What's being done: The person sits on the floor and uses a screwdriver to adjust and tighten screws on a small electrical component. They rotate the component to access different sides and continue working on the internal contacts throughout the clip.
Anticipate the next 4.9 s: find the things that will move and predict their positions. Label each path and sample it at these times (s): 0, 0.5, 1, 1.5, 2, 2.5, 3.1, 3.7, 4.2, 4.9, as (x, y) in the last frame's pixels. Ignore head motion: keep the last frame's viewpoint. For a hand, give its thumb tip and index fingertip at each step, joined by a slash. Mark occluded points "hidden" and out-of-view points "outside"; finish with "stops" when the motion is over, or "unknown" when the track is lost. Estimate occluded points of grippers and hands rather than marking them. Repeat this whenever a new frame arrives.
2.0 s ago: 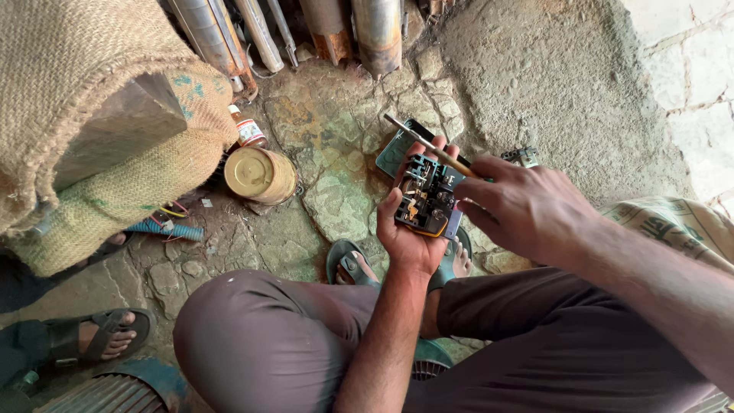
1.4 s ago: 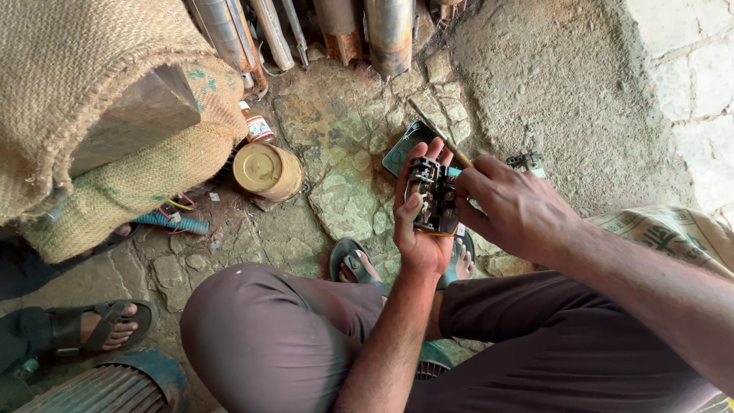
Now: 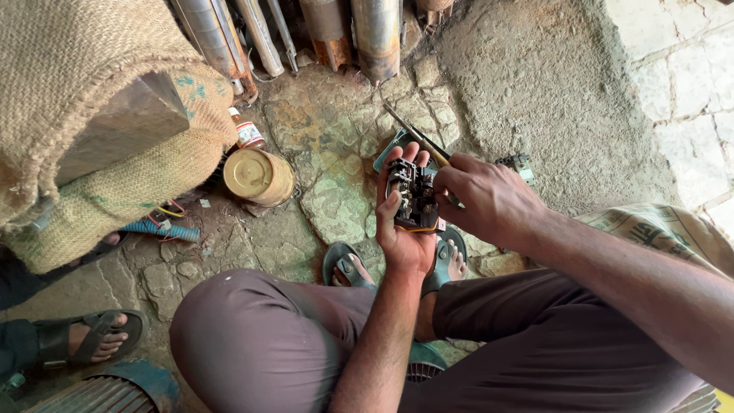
black electrical contact block: (412, 196) (394, 192) (380, 193) (381, 195) (384, 196) (385, 196) (386, 197) (387, 195) (416, 202) (410, 201)
green-handled screwdriver: (434, 151) (463, 146) (490, 187) (483, 195) (487, 196) (487, 200) (484, 201) (516, 168) (423, 201) (494, 158)
teal plastic contact cover: hidden (414, 196) (397, 196) (397, 198) (401, 199) (402, 200) (402, 201) (405, 198) (432, 207) (430, 205)
left hand: (395, 196)/(397, 148) (369, 194)/(375, 142) (360, 195)/(361, 143) (362, 199)/(364, 142) (366, 201)/(370, 143) (367, 200)/(371, 145) (368, 200)/(370, 144) (362, 198)/(372, 144) (388, 203)/(405, 148) (383, 202)/(396, 149)
right hand: (438, 205)/(447, 193) (490, 178)/(478, 145) (507, 208)/(503, 177) (504, 215)/(501, 183) (529, 209)/(549, 202) (506, 216)/(523, 183) (529, 210)/(556, 215) (530, 198)/(527, 170) (448, 220)/(452, 199) (487, 182)/(499, 169)

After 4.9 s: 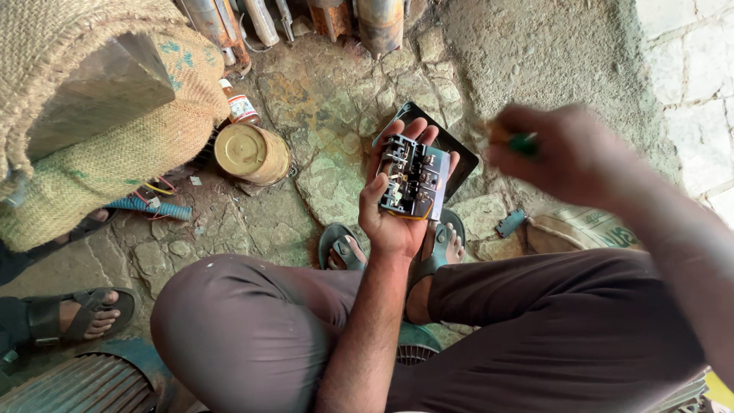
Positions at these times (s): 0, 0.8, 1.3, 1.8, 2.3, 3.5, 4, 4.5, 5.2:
black electrical contact block: (411, 179) (415, 169) (414, 170) (409, 178) (407, 179) (421, 182) (421, 189) (417, 214) (436, 211)
green-handled screwdriver: (500, 135) (498, 197) (510, 177) (442, 166) (514, 175) (554, 159) (608, 104) (608, 131) (580, 236)
teal plastic contact cover: (431, 184) (447, 128) (443, 128) (432, 143) (495, 173) (500, 206) stops
left hand: (382, 179)/(397, 123) (392, 167)/(404, 122) (391, 166)/(404, 127) (390, 174)/(395, 136) (377, 172)/(397, 133) (383, 164)/(430, 137) (380, 166)/(441, 141) (379, 177)/(447, 161) (399, 181)/(464, 164)
right hand: (492, 161)/(504, 148) (496, 225)/(502, 219) (488, 198)/(498, 190) (432, 229)/(439, 155) (490, 206)/(504, 180) (543, 191)/(549, 177) (658, 171)/(657, 157) (553, 169)/(548, 138) (524, 250)/(481, 203)

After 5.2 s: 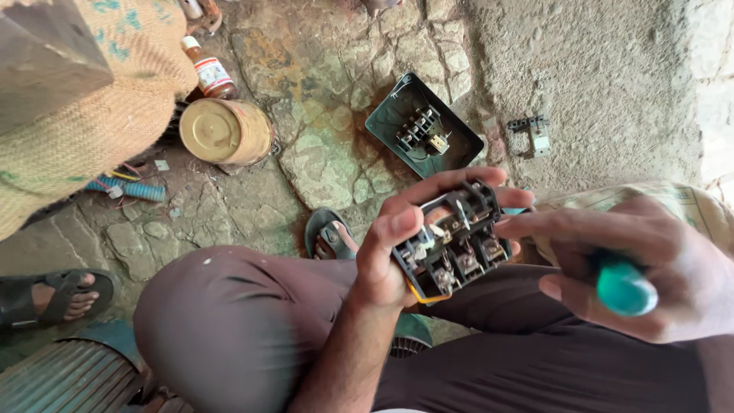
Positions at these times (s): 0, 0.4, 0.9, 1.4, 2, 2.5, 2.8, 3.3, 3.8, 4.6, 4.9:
black electrical contact block: (452, 242) (439, 243) (430, 254) (424, 253) (440, 263) (446, 266) (447, 268) (425, 253) (420, 253) (446, 260) (449, 264)
green-handled screwdriver: (617, 279) (602, 274) (595, 279) (582, 261) (555, 223) (541, 235) (539, 236) (602, 257) (597, 262) (549, 248) (538, 246)
left hand: (410, 209)/(487, 182) (388, 214)/(471, 182) (376, 211)/(468, 186) (365, 203)/(461, 186) (393, 202)/(469, 202) (403, 205)/(470, 202) (406, 203)/(470, 207) (375, 210)/(458, 190) (369, 225)/(451, 189) (414, 207)/(477, 195) (417, 211)/(477, 203)
right hand: (547, 283)/(502, 227) (539, 295)/(484, 221) (531, 314)/(469, 236) (523, 306)/(473, 237) (523, 268)/(481, 203) (522, 272)/(468, 222) (526, 275)/(472, 229) (547, 303)/(482, 241) (548, 316)/(468, 237) (498, 246)/(476, 211) (501, 263)/(470, 217)

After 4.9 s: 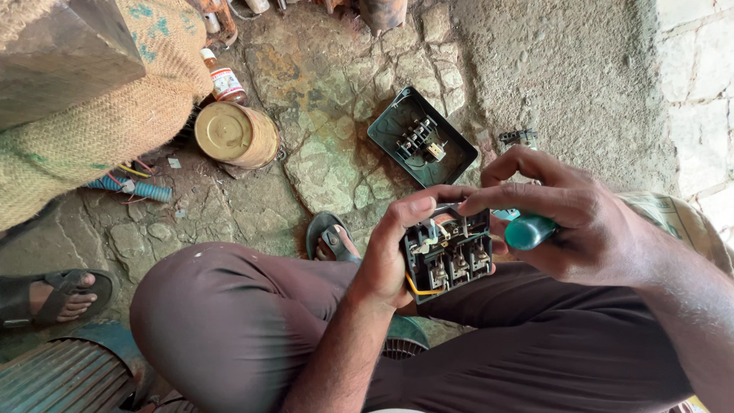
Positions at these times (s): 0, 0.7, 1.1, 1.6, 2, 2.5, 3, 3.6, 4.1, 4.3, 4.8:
black electrical contact block: (448, 251) (424, 233) (427, 235) (431, 237) (432, 237) (425, 236) (426, 238) (419, 237) (414, 234) (402, 219) (378, 205)
green-handled screwdriver: (530, 232) (572, 228) (567, 229) (598, 209) (606, 207) (586, 185) (584, 183) (571, 184) (568, 185) (552, 176) (582, 168)
left hand: (420, 200)/(474, 196) (381, 204)/(448, 176) (385, 205)/(451, 181) (387, 203)/(451, 184) (394, 203)/(453, 186) (384, 197)/(446, 186) (385, 204)/(442, 186) (367, 206)/(434, 186) (355, 203)/(426, 180) (343, 194)/(407, 168) (320, 197)/(369, 149)
right hand: (497, 250)/(468, 206) (516, 276)/(469, 218) (517, 279)/(460, 223) (531, 247)/(494, 199) (535, 243)/(508, 194) (542, 219)/(517, 180) (541, 202)/(522, 172) (536, 192)/(521, 172) (533, 195)/(519, 174) (532, 195)/(521, 168) (673, 132)/(630, 146)

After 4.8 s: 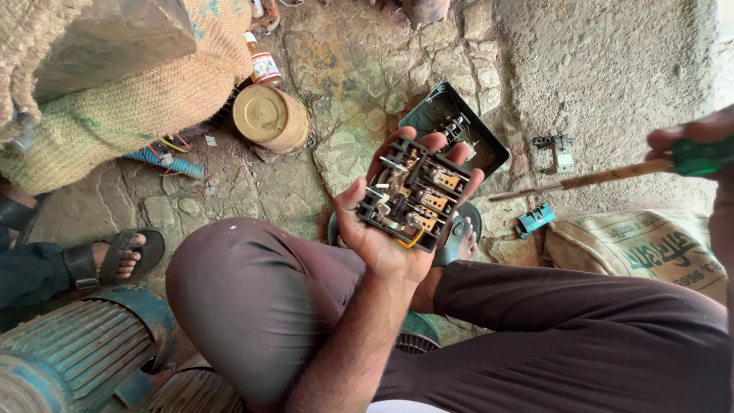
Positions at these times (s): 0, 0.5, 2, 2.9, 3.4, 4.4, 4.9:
black electrical contact block: (413, 194) (415, 196) (406, 199) (452, 221) (464, 225) (445, 243) (444, 245)
green-handled screwdriver: (625, 172) (605, 190) (604, 166) (638, 168) (553, 221) (554, 292) (554, 298)
left hand: (356, 182)/(408, 137) (356, 186)/(408, 137) (343, 190)/(398, 138) (398, 202)/(476, 165) (409, 173)/(493, 171) (377, 177)/(467, 145) (372, 180)/(472, 153)
right hand: (731, 138)/(680, 151) (731, 158)/(684, 173) (727, 125)/(683, 138) (598, 188)/(577, 160) (532, 248)/(519, 239) (464, 300)/(468, 273) (460, 305)/(464, 280)

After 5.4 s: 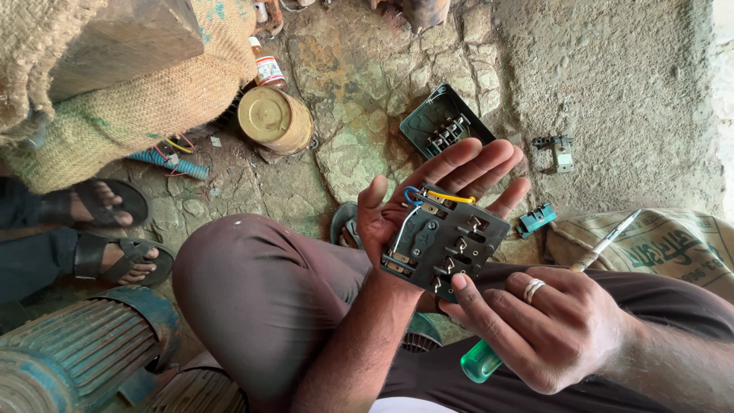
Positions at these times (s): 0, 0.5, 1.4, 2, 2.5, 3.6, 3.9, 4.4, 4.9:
black electrical contact block: (444, 241) (431, 219) (438, 227) (434, 222) (444, 213) (497, 150) (538, 112) (669, 66) (713, 64)
green-handled screwdriver: (553, 293) (663, 277) (577, 248) (646, 212) (509, 306) (610, 159) (665, 136) outside outside
left hand: (372, 177)/(470, 150) (362, 182)/(435, 147) (382, 198)/(451, 152) (375, 194)/(440, 148) (386, 171)/(437, 172) (380, 170)/(445, 142) (383, 160)/(445, 134) (478, 166)/(469, 189) (496, 186)/(492, 192)
right hand: (458, 306)/(463, 277) (600, 279)/(591, 240) (696, 314)/(654, 279) (695, 263)/(670, 265) (477, 306)/(471, 260) (582, 161)/(556, 149) (641, 122)/(616, 115) outside outside

